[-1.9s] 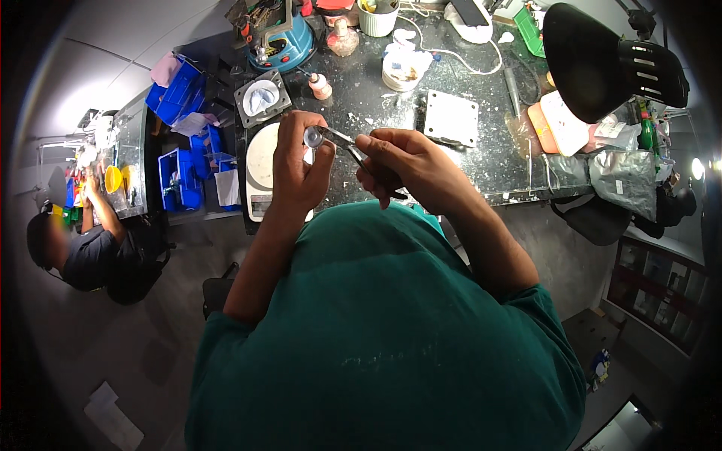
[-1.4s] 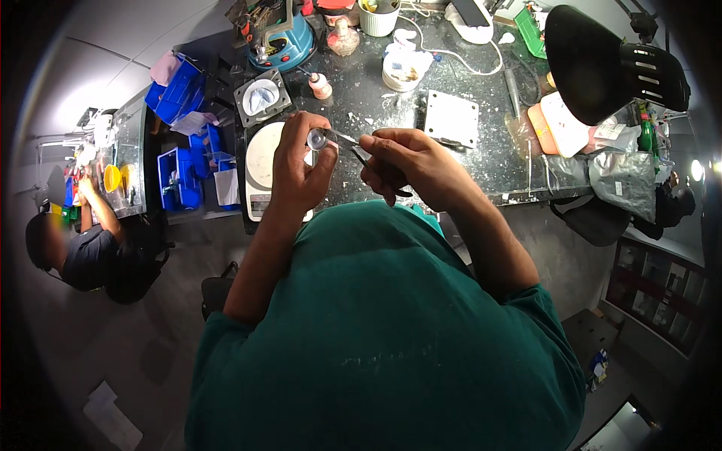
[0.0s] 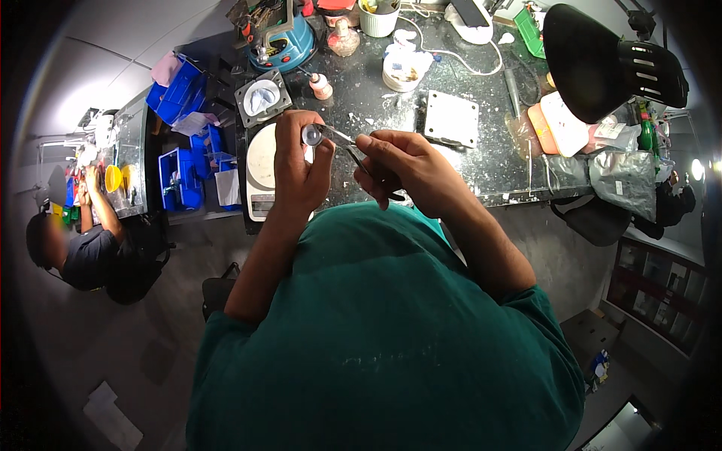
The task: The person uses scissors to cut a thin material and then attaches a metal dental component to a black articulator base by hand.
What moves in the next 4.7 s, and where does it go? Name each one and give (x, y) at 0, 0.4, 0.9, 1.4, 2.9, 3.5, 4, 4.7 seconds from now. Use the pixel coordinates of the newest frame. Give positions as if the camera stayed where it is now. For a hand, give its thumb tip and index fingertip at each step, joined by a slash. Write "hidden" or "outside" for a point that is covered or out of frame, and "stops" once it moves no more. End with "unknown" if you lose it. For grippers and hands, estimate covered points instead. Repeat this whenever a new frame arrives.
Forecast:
metal scissors: (351, 148) (350, 148) (352, 148) (358, 147) (384, 157) (361, 137) stops
small metal die with white top: (311, 135) (312, 135) (313, 135) (316, 136) (319, 145) (279, 184) (191, 221) (172, 226)
black T-handle screw press: hidden hidden hidden hidden hidden hidden (209, 72) (200, 59)
left hand: (329, 136)/(318, 124) (329, 139)/(320, 126) (329, 139)/(320, 126) (331, 140)/(323, 127) (306, 143)/(329, 144) (268, 184)/(289, 178) (188, 222)/(192, 212) (163, 225)/(175, 216)
right hand: (363, 138)/(356, 168) (365, 132)/(359, 165) (366, 132)/(361, 164) (366, 136)/(369, 163) (394, 162)/(392, 168) (367, 150)/(372, 136) (191, 70)/(198, 47) (180, 57)/(192, 51)

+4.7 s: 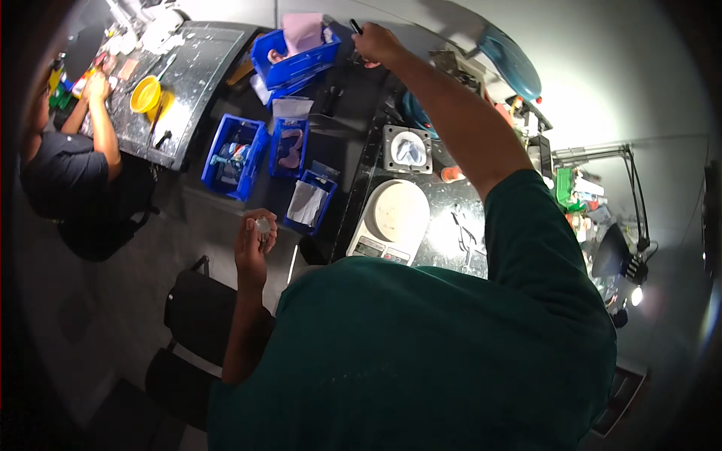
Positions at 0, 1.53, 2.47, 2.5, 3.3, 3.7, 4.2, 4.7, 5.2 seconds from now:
small metal die with white top: (263, 227) (448, 252) (442, 241) (441, 239) (447, 252) (442, 249) (440, 251) stops
black T-handle screw press: (367, 59) (550, 308) (545, 300) (544, 300) (535, 279) (540, 276) (514, 274) (467, 258) (473, 269)
left hand: (251, 219)/(270, 215) (454, 255)/(450, 246) (443, 251)/(446, 237) (442, 252)/(445, 236) (448, 258)/(443, 255) (440, 255)/(437, 252) (443, 250)/(434, 244) (439, 256)/(434, 242) (441, 262)/(445, 244)
right hand: (353, 38)/(362, 42) (509, 263)/(507, 259) (522, 257)/(518, 241) (521, 258)/(516, 243) (518, 270)/(512, 267) (520, 264)/(532, 249) (509, 279)/(514, 255) (526, 248)/(521, 243) (534, 206)/(536, 196)

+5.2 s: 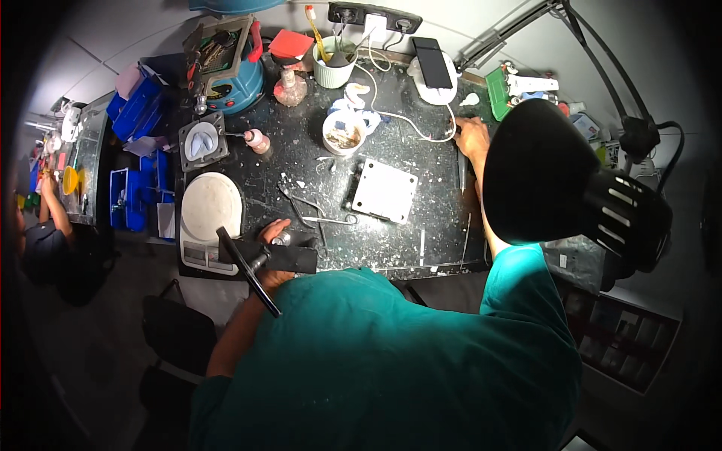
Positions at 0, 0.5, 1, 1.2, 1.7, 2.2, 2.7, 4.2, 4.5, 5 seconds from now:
small metal die with white top: (280, 239) (285, 240) (287, 226) (289, 225) (287, 226) (289, 225) hidden hidden hidden (291, 216)
black T-handle screw press: (269, 257) (277, 232) (276, 235) (276, 235) (276, 235) (276, 235) (276, 235) (238, 280) (273, 225) (268, 238)
small metal ring: hidden hidden (288, 256) (284, 251) (284, 248) (287, 246) (276, 283) stops
left hand: (296, 245)/(285, 224) (293, 237)/(286, 230) (291, 235)/(288, 216) (290, 234)/(292, 211) (293, 243)/(290, 217) (296, 243)/(292, 215) (299, 237)/(298, 219) (309, 224)/(306, 221) stops
right hand: (453, 133)/(451, 119) (439, 214)/(442, 203) (286, 256)/(295, 238) (282, 247)/(295, 228) (284, 247)/(296, 230) (282, 245)/(296, 227) (287, 246)/(299, 230) (231, 267)/(292, 239) (257, 263)/(251, 219) (286, 304)/(285, 291)

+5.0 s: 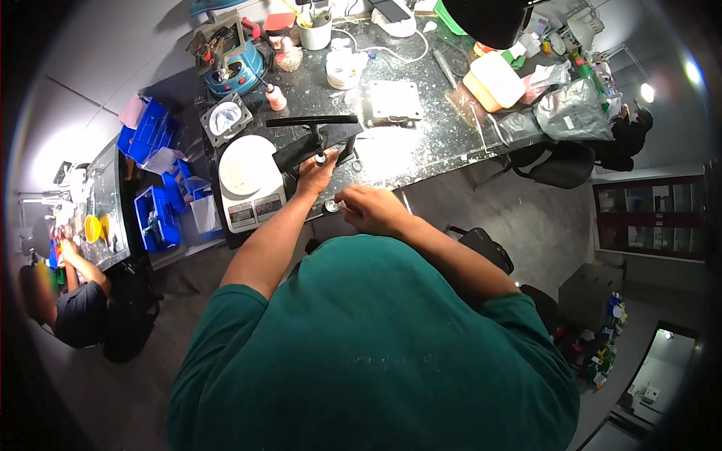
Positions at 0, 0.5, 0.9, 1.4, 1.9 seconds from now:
small metal ring: (331, 205) (328, 177) (326, 157) (326, 157) hidden
left hand: (336, 152)/(334, 159) (325, 164)/(321, 160) (322, 168)/(318, 157) (324, 169)/(320, 153) (339, 184)/(315, 154)
right hand: (344, 213)/(339, 196) (342, 184)/(337, 176) (330, 155)/(325, 156) (326, 152)/(330, 156) (339, 172)/(345, 185)

